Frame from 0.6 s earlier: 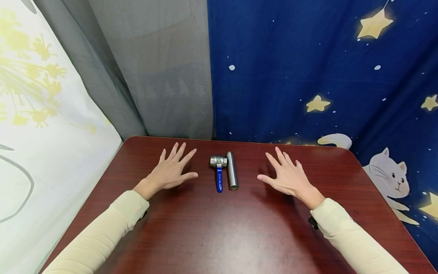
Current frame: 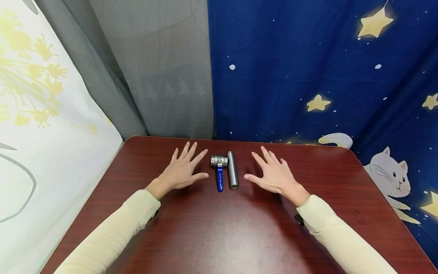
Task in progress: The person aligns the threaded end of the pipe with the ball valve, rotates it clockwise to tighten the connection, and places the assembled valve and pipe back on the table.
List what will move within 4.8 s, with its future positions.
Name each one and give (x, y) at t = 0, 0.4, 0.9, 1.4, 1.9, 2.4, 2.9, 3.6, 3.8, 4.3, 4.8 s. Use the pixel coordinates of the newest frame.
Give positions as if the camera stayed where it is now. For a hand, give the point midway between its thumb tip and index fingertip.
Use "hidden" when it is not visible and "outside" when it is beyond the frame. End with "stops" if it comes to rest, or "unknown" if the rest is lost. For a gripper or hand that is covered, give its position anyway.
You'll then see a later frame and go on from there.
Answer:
silver metal pipe: (233, 170) (233, 170) (233, 170) (233, 170) (233, 170) (233, 170) (232, 169) (233, 169) (234, 169) (236, 167) (241, 162)
left hand: (203, 162) (210, 164) (213, 161) (211, 160) (217, 161) (220, 159) (222, 159) (221, 159) (221, 159) (217, 159) (212, 156)
right hand: (245, 164) (236, 166) (230, 168) (227, 169) (227, 171) (225, 173) (224, 173) (227, 173) (230, 173) (239, 177) (244, 165)

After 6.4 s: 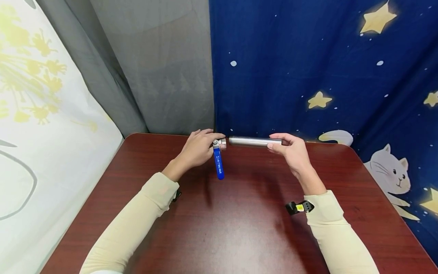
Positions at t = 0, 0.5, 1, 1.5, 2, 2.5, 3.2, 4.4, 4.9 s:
left hand: (217, 141) (220, 139) (228, 140) (227, 142) (226, 141) (225, 141) (224, 141) (220, 137) (220, 138)

